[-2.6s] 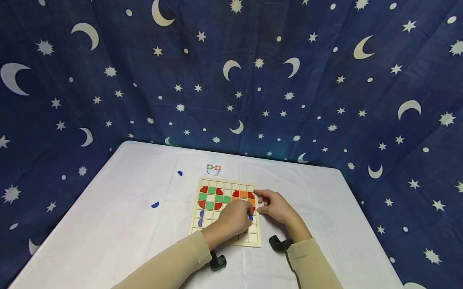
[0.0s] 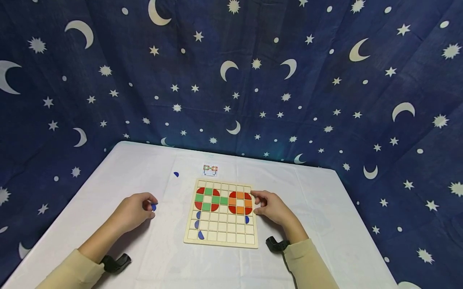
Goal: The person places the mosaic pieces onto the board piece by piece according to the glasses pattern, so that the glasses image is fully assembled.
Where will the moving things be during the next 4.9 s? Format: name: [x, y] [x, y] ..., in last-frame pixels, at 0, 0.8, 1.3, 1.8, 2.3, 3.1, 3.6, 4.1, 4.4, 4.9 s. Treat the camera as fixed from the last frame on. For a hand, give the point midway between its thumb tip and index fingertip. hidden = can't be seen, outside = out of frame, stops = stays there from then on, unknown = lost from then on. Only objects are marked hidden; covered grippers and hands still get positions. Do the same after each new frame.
blue semicircle mosaic piece: [153, 207] [162, 208] [194, 211] [232, 220] [248, 228] stops
left hand: [155, 211] [163, 211] [195, 214] [232, 224] [249, 231] [248, 232] [240, 227] [219, 216] [195, 203] [175, 183]

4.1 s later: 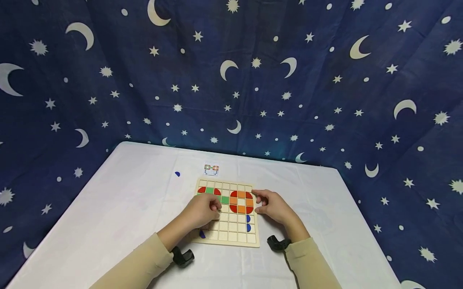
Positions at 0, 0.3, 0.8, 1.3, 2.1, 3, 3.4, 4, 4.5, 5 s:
blue semicircle mosaic piece: [177, 173] [177, 173] [177, 173] [180, 175] [190, 185] [227, 213] [239, 229] [241, 237] stops
left hand: [220, 215] [196, 202] [177, 182] [179, 178] [191, 186] [227, 217] [239, 232] [243, 240] stops

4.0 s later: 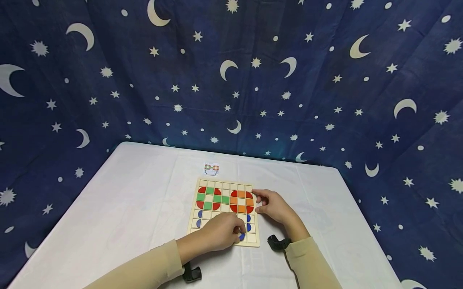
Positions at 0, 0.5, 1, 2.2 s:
left hand: [243, 240] [243, 238] [243, 238] [250, 225]

